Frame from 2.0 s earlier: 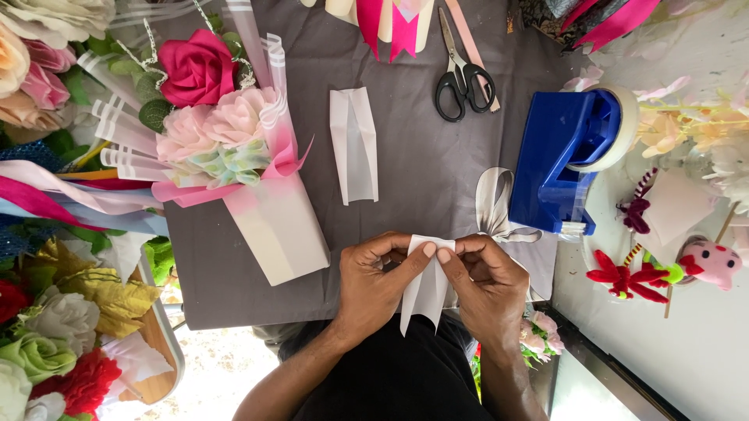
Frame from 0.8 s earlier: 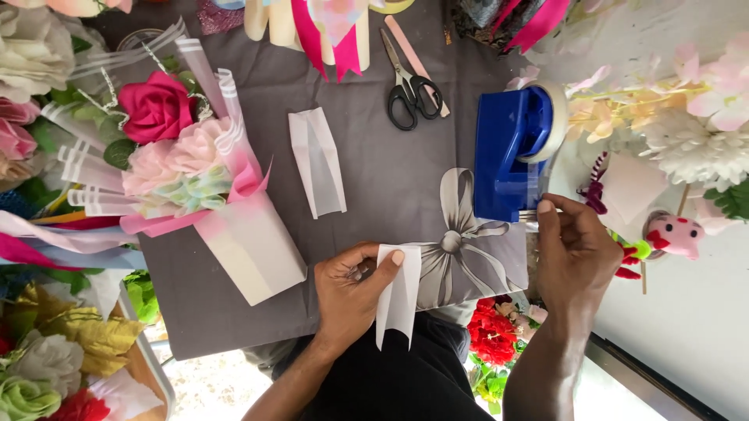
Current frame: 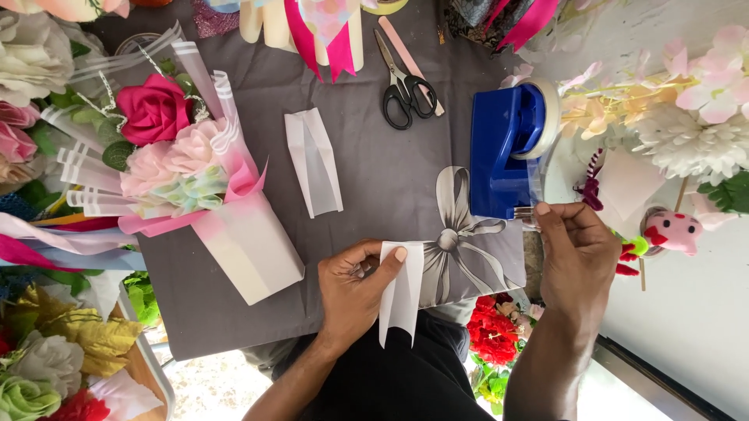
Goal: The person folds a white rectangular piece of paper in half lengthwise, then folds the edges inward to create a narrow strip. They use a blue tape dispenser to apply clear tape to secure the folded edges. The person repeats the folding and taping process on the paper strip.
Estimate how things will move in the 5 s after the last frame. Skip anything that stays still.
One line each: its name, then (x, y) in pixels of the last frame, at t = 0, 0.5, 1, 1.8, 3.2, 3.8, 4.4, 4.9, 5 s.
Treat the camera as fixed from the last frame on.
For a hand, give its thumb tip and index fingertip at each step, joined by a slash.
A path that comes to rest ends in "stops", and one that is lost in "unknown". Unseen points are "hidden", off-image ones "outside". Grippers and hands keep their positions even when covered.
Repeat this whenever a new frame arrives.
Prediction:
folded white paper strip: (401, 289) (402, 287) (406, 287) (406, 289) (402, 287) (405, 285) (403, 269) (408, 273) (410, 275)
left hand: (402, 251)/(402, 253) (403, 249)/(403, 250) (405, 248)/(404, 251) (408, 250)/(405, 254) (401, 248)/(402, 247) (402, 245)/(403, 247) (396, 229)/(398, 228) (403, 233)/(404, 233) (405, 236)/(407, 236)
right hand: (540, 205)/(541, 210) (539, 214)/(541, 218) (533, 218)/(533, 224) (529, 226)/(532, 229) (531, 229)/(536, 221) (529, 228)/(532, 219) (532, 221)/(529, 222) (447, 262)/(448, 243) (437, 251)/(431, 235)

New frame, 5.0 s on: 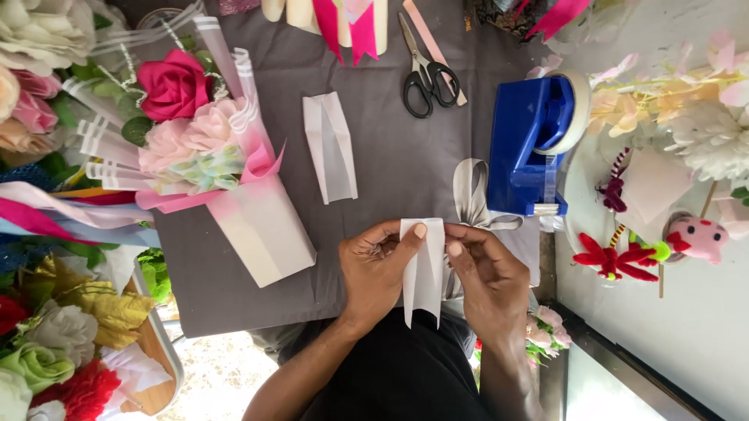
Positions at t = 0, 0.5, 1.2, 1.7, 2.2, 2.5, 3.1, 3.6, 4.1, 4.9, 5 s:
folded white paper strip: (423, 268) (423, 263) (416, 259) (410, 247) (404, 248) (416, 259) (419, 269) (419, 281) (397, 309) (392, 310) (391, 308)
left hand: (420, 227)/(422, 228) (422, 227)/(418, 225) (413, 220)/(410, 219) (403, 211)/(400, 207) (396, 211)/(399, 211) (413, 224)/(413, 217) (422, 236)/(417, 233) (426, 244)/(423, 243) (428, 280)/(427, 285) (421, 280)/(425, 279) (419, 282)/(423, 280)
right hand: (452, 245)/(447, 228) (429, 238)/(431, 238) (427, 243)/(430, 244) (427, 264)/(434, 261) (450, 285)/(449, 284) (550, 235)/(535, 234) (551, 219)/(541, 222) (524, 229)/(520, 237) (437, 273)/(444, 282) (427, 272)/(432, 277) (427, 275)/(429, 279)

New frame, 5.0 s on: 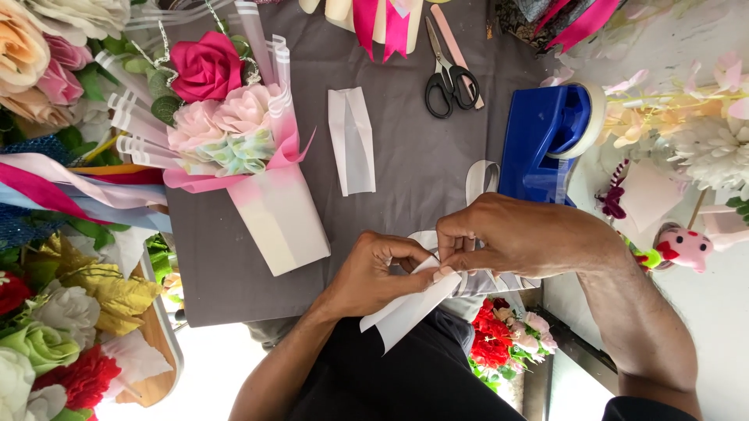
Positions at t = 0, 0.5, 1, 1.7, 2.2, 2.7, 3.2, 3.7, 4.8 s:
folded white paper strip: (411, 299) (407, 291) (411, 275) (412, 276) (412, 276) (406, 283) (409, 285) (411, 282) (413, 278)
left hand: (439, 274)/(443, 273) (426, 264)/(429, 263) (428, 250)/(429, 250) (427, 246)/(429, 244) (429, 245)/(431, 238) (429, 249)/(427, 240) (429, 250)/(427, 242) (425, 241)/(425, 241) (424, 239)/(427, 238)
right hand: (448, 267)/(449, 272) (435, 259)/(436, 253) (442, 249)/(432, 241) (443, 245)/(431, 242) (444, 243)/(433, 245) (439, 242)/(431, 246) (436, 244)/(430, 245) (434, 243)/(431, 244) (434, 243)/(437, 242)

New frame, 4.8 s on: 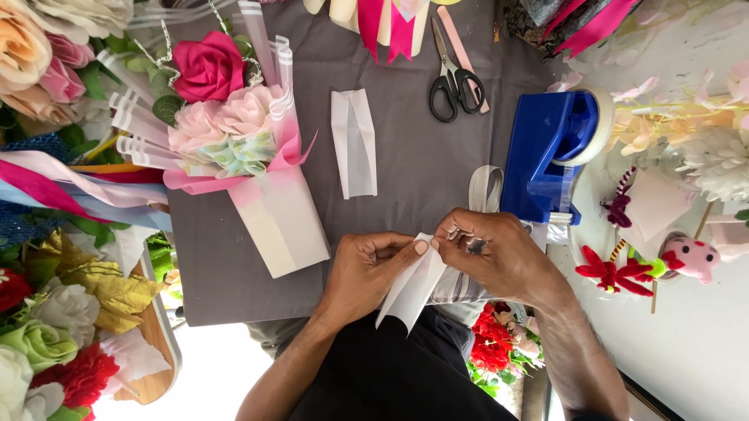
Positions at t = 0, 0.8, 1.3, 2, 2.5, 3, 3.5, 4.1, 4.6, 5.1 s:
folded white paper strip: (413, 283) (415, 280) (419, 277) (424, 276) (428, 268) (440, 278) (449, 278) stops
left hand: (424, 244)/(428, 243) (425, 239)/(424, 241) (431, 248)/(428, 252) (444, 260)/(435, 265) (442, 253)/(443, 244) (459, 268)/(452, 267) (471, 265)/(464, 265) (469, 267)/(463, 266) (469, 267)/(463, 266) (467, 265)/(450, 282)
right hand: (435, 248)/(438, 248) (434, 243)/(432, 246) (439, 236)/(436, 243) (446, 233)/(436, 236) (586, 224)/(596, 213) (568, 210)/(567, 208) (574, 232)/(571, 228) (569, 243)/(593, 231) (555, 234)/(575, 230) (487, 272)/(507, 275)

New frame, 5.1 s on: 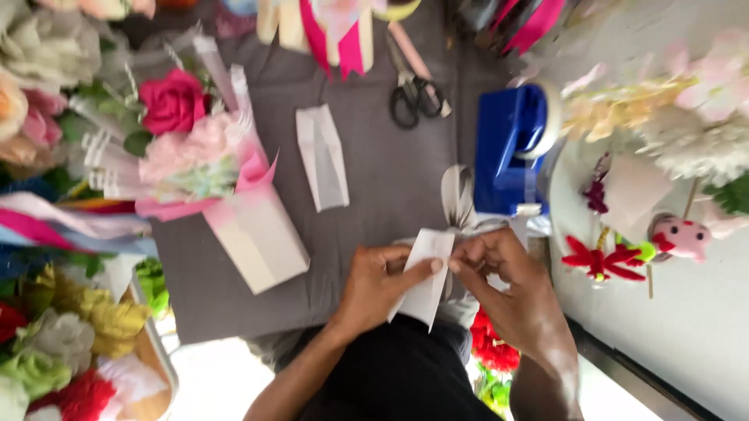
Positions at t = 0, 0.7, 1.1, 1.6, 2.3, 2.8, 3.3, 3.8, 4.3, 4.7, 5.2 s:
folded white paper strip: (424, 276) (413, 275) (411, 275) (413, 268) (413, 273) (417, 274) (420, 275) (421, 275) (423, 270) (416, 271) (409, 268)
left hand: (437, 262)/(423, 280) (426, 257)/(432, 256) (423, 258)/(430, 255) (419, 253)/(417, 267) (425, 257)/(425, 243) (429, 260)/(429, 247) (439, 257)/(429, 265) (439, 257)/(430, 265) (435, 259)/(437, 252) (424, 259)/(425, 260) (425, 263)/(418, 256)
right hand: (454, 267)/(473, 268) (427, 258)/(428, 253) (418, 257)/(427, 249) (415, 251)/(442, 233) (543, 204)/(550, 185) (543, 199)/(539, 204) (537, 221)/(546, 210) (530, 220)/(558, 208) (456, 262)/(478, 252) (417, 255)/(464, 220) (414, 245)/(464, 206)

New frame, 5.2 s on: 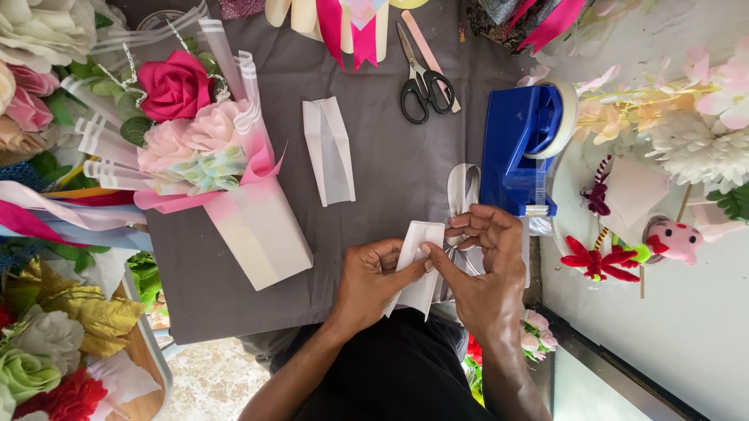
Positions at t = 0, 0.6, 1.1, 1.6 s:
right hand: (425, 246)/(477, 207) (430, 250)/(448, 228) (425, 250)/(445, 228) (427, 251)/(438, 238)

